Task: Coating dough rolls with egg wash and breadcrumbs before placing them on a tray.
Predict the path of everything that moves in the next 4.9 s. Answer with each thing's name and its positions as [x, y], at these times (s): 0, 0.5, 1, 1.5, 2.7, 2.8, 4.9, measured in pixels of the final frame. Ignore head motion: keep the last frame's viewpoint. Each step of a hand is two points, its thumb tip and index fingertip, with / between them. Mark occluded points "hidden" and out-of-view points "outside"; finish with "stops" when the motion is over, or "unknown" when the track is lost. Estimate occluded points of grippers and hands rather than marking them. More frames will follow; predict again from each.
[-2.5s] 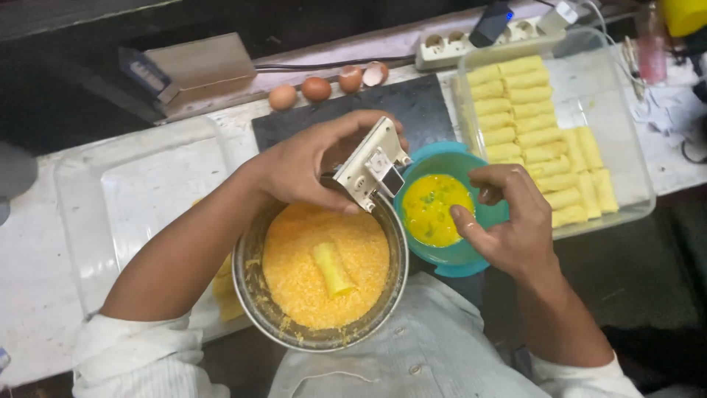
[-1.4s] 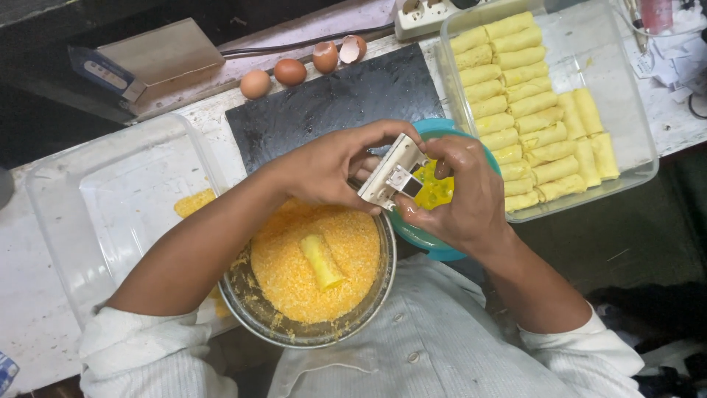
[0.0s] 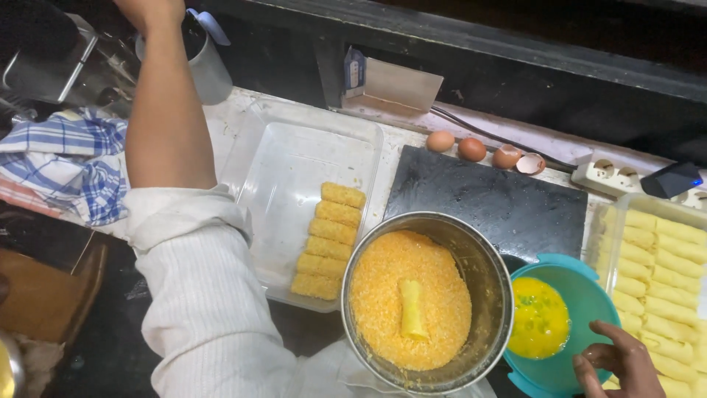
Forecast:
yellow dough roll: [412, 308] [412, 308] [412, 308] [412, 308] [430, 301] [429, 302] [339, 161]
right hand: [577, 359]/[599, 324] [602, 345]/[602, 321] [532, 321]/[540, 305] [538, 331]/[547, 317] [592, 336]/[598, 328] [600, 338]/[607, 331] unknown

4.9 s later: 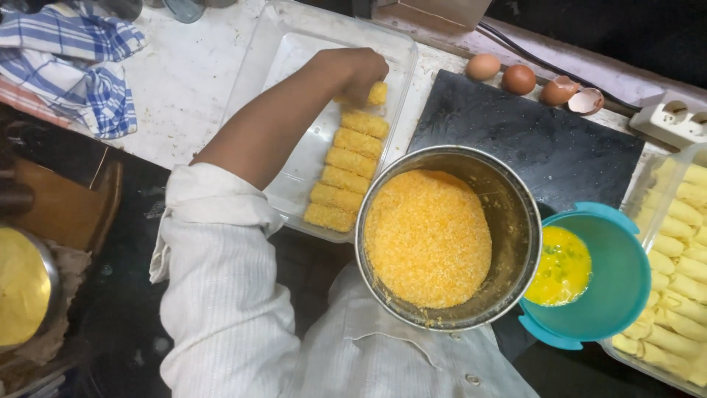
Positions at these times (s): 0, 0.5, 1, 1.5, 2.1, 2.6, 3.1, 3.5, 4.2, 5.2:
yellow dough roll: [367, 93] [378, 106] [378, 108] [372, 105] stops
yellow dough roll: hidden hidden hidden outside [569, 249] [566, 246] [565, 248] [556, 246] [547, 246] [594, 280]
left hand: [363, 106]/[369, 90] [366, 112]/[392, 96] [393, 100]/[384, 108] [390, 111]/[396, 87] [484, 239]/[479, 226] [475, 224]/[474, 221] [476, 221]/[471, 218] [479, 220]/[471, 215] [475, 219]/[477, 212] [473, 221]/[464, 213]

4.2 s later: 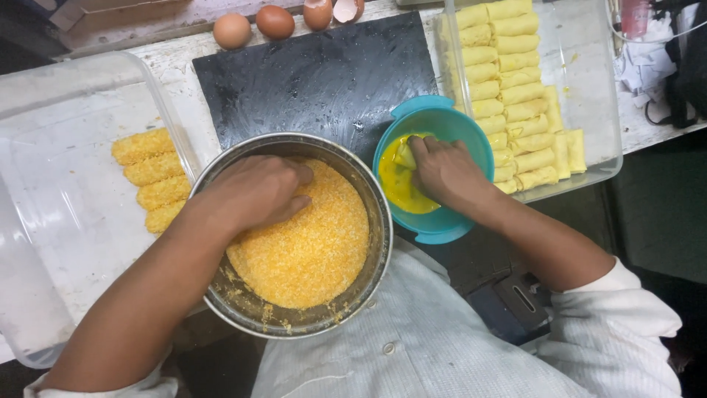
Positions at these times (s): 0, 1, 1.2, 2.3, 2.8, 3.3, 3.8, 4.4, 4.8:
yellow dough roll: [405, 155] [447, 165] [427, 168] [414, 184] [313, 239] [313, 239] [314, 252] [315, 270] [227, 224]
left hand: [303, 199]/[307, 186] [302, 203]/[295, 197] [304, 198]/[297, 193] [277, 196]/[301, 175] [348, 194]/[337, 192] [258, 251]/[266, 209] [301, 267]/[341, 201] [357, 284]/[346, 224] [295, 222]/[301, 215]
right hand: [420, 176]/[417, 150] [445, 185]/[422, 163] [419, 180]/[406, 162] [417, 219]/[412, 193] [404, 258]/[393, 250] [452, 190]/[446, 180] [441, 195]/[437, 179] [438, 204]/[433, 187] [432, 188]/[431, 173]

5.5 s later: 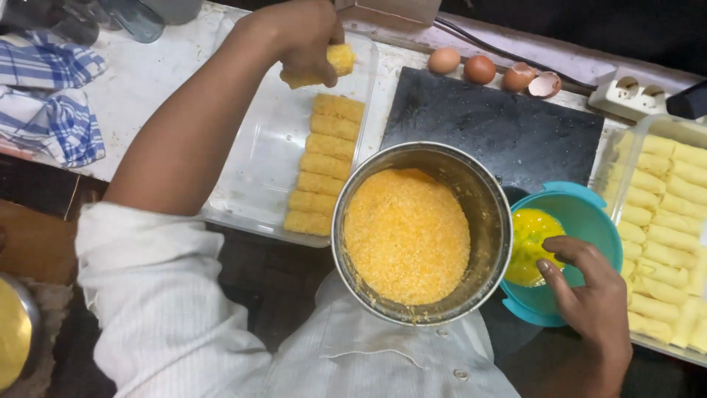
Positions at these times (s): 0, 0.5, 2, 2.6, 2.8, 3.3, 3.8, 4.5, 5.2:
yellow dough roll: [320, 64] [351, 84] [345, 84] stops
yellow dough roll: [698, 273] [698, 273] outside [548, 226] [524, 235] [530, 238] [559, 267] [537, 246] [559, 244]
left hand: [332, 86]/[316, 67] [353, 81]/[363, 72] [451, 215]/[445, 207] [452, 210]/[449, 206] [451, 209]/[447, 203] [453, 206]/[448, 202] [453, 206]/[447, 202] [453, 207]/[449, 200] [451, 211]/[443, 202]
right hand: [544, 264]/[546, 252] [547, 268]/[549, 254] outside [551, 246]/[557, 225] [533, 249]/[536, 237] [540, 250]/[538, 236] [554, 262]/[552, 237] [549, 264]/[547, 243] [555, 261]/[551, 236]

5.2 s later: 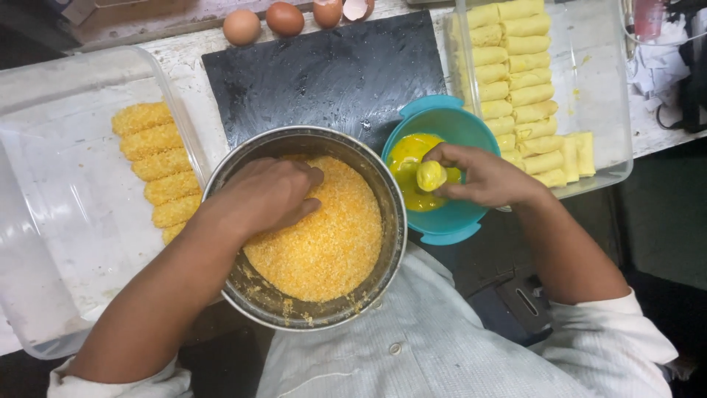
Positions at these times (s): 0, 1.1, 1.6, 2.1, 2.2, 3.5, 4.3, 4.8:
yellow dough roll: [431, 176] [312, 253] [334, 235] [351, 222] [350, 219] [107, 91] [132, 111] [145, 121]
yellow dough roll: [584, 154] [584, 154] [584, 154] [584, 154] [590, 141] hidden hidden [502, 168]
left hand: [314, 205]/[308, 196] [355, 190]/[351, 183] [308, 278]/[337, 217] [360, 231]/[340, 211] [357, 234]/[340, 213] [127, 111]/[98, 104] [123, 117]/[145, 97] [137, 127]/[155, 103]
right hand: [437, 191]/[422, 170] [408, 275]/[391, 271] [486, 178]/[484, 177] [616, 134]/[611, 120] [606, 137]/[607, 123] unknown

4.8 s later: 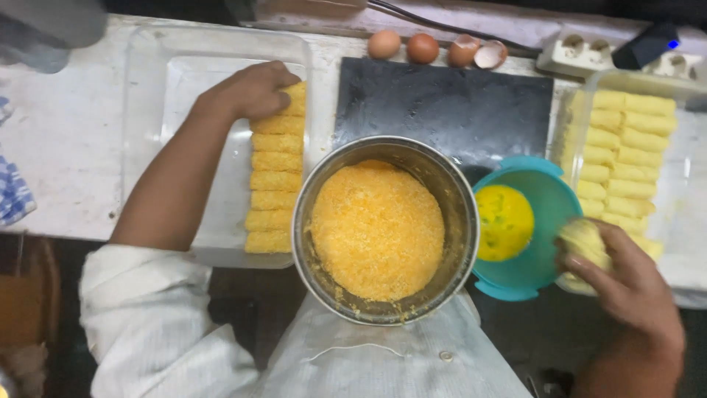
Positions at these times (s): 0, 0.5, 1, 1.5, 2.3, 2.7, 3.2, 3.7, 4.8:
yellow dough roll: [585, 245] [487, 219] [488, 214] [493, 206] [528, 233] [530, 216] [502, 217] [544, 229] hidden
left hand: [282, 96]/[299, 81] [291, 90]/[308, 82] [323, 84]/[340, 44] [421, 218]/[422, 218] [411, 210]/[410, 209] [408, 213]/[408, 208] [407, 208]/[401, 203] [399, 194]/[401, 192] [410, 253]/[423, 249]
right hand: [571, 261]/[571, 228] [494, 235]/[501, 212] [507, 225]/[503, 209] [508, 223]/[507, 200] [555, 245]/[529, 222] [534, 247]/[522, 204] [489, 229]/[494, 204] [571, 240]/[571, 211] [553, 287]/[551, 275]

